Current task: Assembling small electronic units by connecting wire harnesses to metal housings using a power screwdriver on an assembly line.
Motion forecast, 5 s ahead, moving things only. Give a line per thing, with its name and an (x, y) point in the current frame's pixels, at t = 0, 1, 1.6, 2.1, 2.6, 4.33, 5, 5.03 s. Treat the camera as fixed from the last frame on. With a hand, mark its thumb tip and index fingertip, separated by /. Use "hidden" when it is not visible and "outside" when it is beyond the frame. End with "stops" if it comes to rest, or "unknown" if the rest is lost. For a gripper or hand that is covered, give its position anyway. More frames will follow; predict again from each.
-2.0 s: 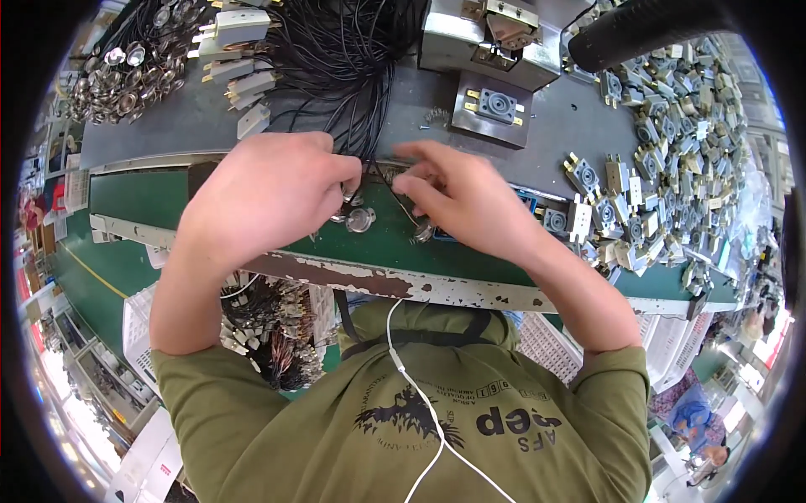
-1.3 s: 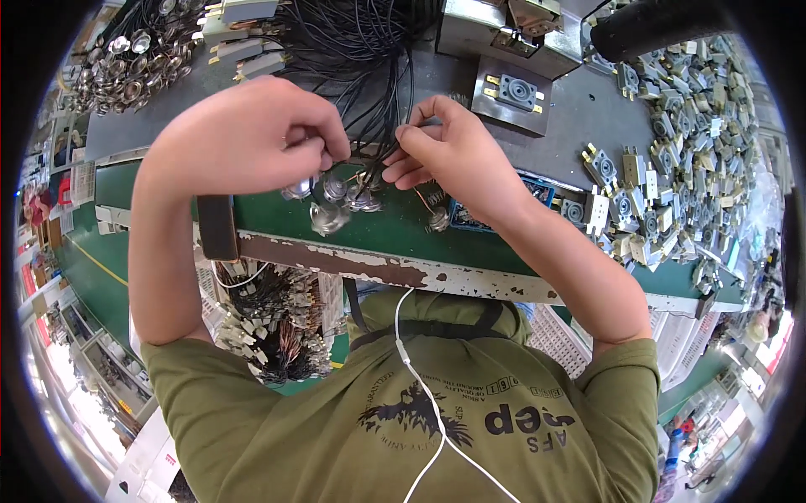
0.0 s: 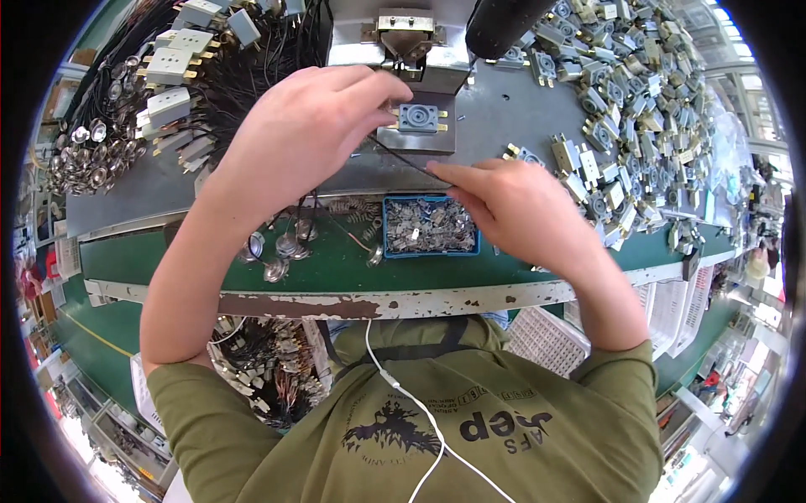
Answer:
black power screwdriver: (504, 20) (504, 20) (504, 20) (504, 20) (504, 20) outside outside outside
grey housing with brass terminals: (418, 118) (418, 118) (418, 118) (418, 118) (418, 118) (427, 126) stops
black wire with round metal cap: (416, 166) (478, 175) (415, 156) (408, 142) (399, 182) (408, 115) stops
small coil spring: (384, 111) hidden (410, 153) (409, 164) (409, 175) hidden hidden hidden
left hand: (377, 120)/(392, 103) (397, 181)/(408, 162) (377, 160)/(383, 143) (374, 159)/(386, 147) (392, 190)/(375, 171) (405, 134)/(418, 109) (407, 139)/(428, 111) (406, 139)/(427, 111)
right hand: (459, 197)/(435, 170) (480, 193)/(474, 160) (463, 150)/(440, 129) (487, 123)/(451, 104) (436, 196)/(421, 154) unknown

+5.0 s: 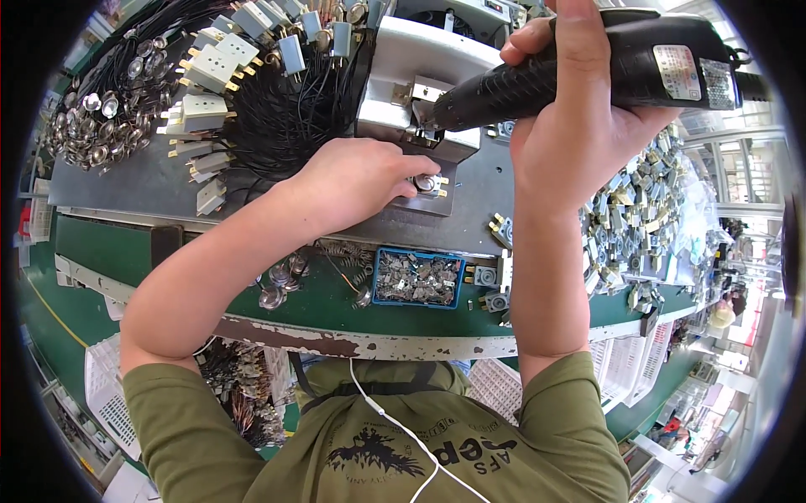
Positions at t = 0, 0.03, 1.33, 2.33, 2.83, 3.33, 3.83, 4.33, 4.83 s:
black power screwdriver: (598, 69) (595, 66) (542, 43) (569, 116) (556, 122) (555, 154) (617, 152) (582, 76) (539, 32)
black wire with round metal cap: (423, 184) (423, 183) (420, 183) (424, 184) (423, 188) (438, 201) (437, 188) stops
left hand: (406, 195)/(427, 171) (405, 195)/(426, 171) (407, 194)/(421, 171) (408, 191)/(421, 166) (407, 189)/(423, 164) (409, 201)/(422, 176) (406, 288)/(413, 283) (409, 289)/(421, 288) (406, 289)/(419, 286)
right hand: outside outside outside (498, 69)/(514, 65) (478, 83)/(513, 63) (563, 117)/(591, 107) (638, 111)/(659, 105) (570, 18)/(586, 18) outside

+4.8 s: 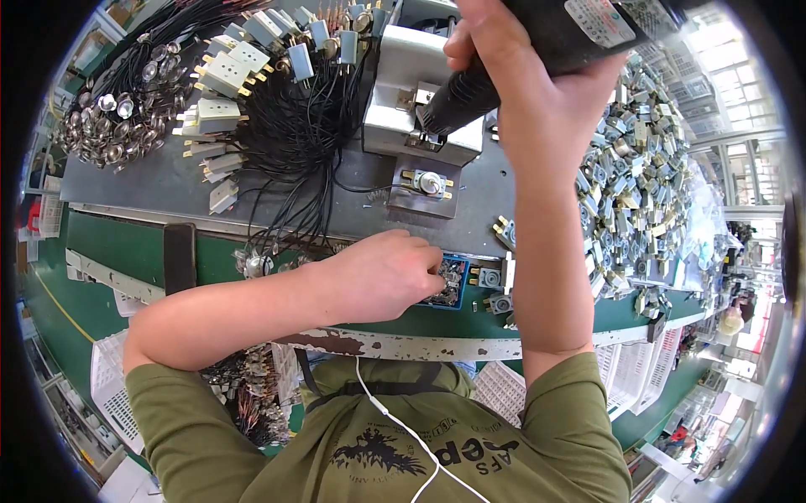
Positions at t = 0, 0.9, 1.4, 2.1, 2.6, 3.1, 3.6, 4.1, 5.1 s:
black power screwdriver: (542, 40) (545, 113) (514, 102) (468, 120) (505, 113) (477, 125) (436, 147) (507, 105) (490, 122)
grey housing with brass terminals: (428, 184) (448, 188) (445, 188) (434, 188) (430, 189) stops
black wire with round metal cap: (428, 182) (444, 185) (445, 186) (431, 186) stops
left hand: (414, 289)/(427, 286) (403, 193)/(403, 182) (401, 195)/(402, 185) (410, 193)/(403, 173) (413, 196)/(413, 171) (414, 196)/(409, 172) (415, 192)/(416, 169) (413, 198)/(406, 174) (413, 191)/(416, 166)
right hand: (479, 7)/outside (465, 61)/(570, 24) (456, 55)/outside (404, 69)/(471, 15) (477, 51)/(524, 16) (484, 70)/(494, 26) (402, 66)/outside (437, 63)/(498, 29) (417, 73)/(481, 34)

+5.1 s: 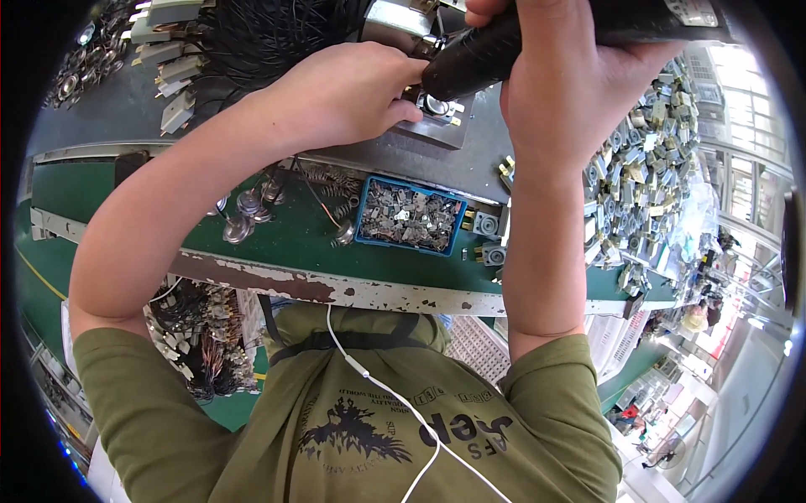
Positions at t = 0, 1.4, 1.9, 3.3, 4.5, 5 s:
black power screwdriver: (567, 28) (577, 52) stops
grey housing with brass terminals: (437, 109) outside outside hidden hidden hidden
grey housing with brass terminals: hidden hidden hidden (542, 140) (427, 104) (440, 104)
black wire with round metal cap: (435, 106) outside hidden hidden hidden hidden
small coil spring: hidden hidden hidden (367, 106) (380, 81) (403, 74)
left hand: (410, 114)/(416, 85) outside outside (356, 112)/(364, 95) (374, 87)/(382, 65) (378, 92)/(392, 67)
right hand: outside (656, 92)/(761, 169) (518, 160)/(548, 120) (516, 158)/(567, 117) (436, 126)/(436, 99) (421, 80)/(406, 75)

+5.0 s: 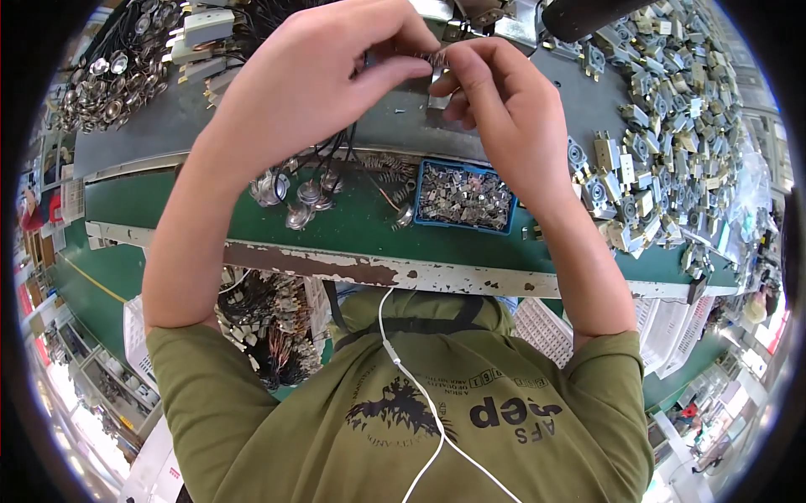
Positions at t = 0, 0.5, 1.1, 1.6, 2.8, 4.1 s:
black wire with round metal cap: hidden hidden (380, 192) (410, 160) (528, 197) (533, 110)
small coil spring: (431, 58) hidden hidden (368, 62) hidden hidden
left hand: (410, 77)/(419, 53) (351, 199)/(358, 187) (295, 178)/(292, 179) (369, 70)/(370, 55) (463, 155)/(474, 127) (468, 145)/(461, 129)
right hand: (450, 61)/(437, 60) (430, 90)/(430, 65) (374, 140)/(373, 142) (425, 196)/(403, 172) (493, 224)/(499, 156) (566, 112)/(537, 80)

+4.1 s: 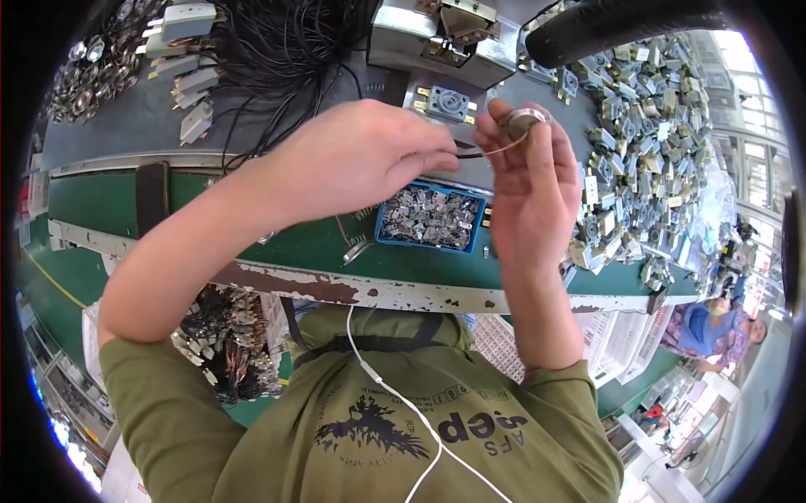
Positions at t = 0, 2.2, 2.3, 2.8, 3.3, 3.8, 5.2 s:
black power screwdriver: (611, 25) (642, 23) (641, 15) (648, 0) outside (652, 46) (586, 85)
black wire with round metal cap: (510, 133) (447, 106) (449, 105) (452, 109) (453, 109) (450, 101) (456, 104)
left hand: (442, 163)/(436, 147) (426, 117)/(426, 95) (428, 117)/(428, 94) (429, 119)/(439, 96) (428, 121)/(439, 96) (430, 112)/(437, 90) (431, 109)/(451, 87)

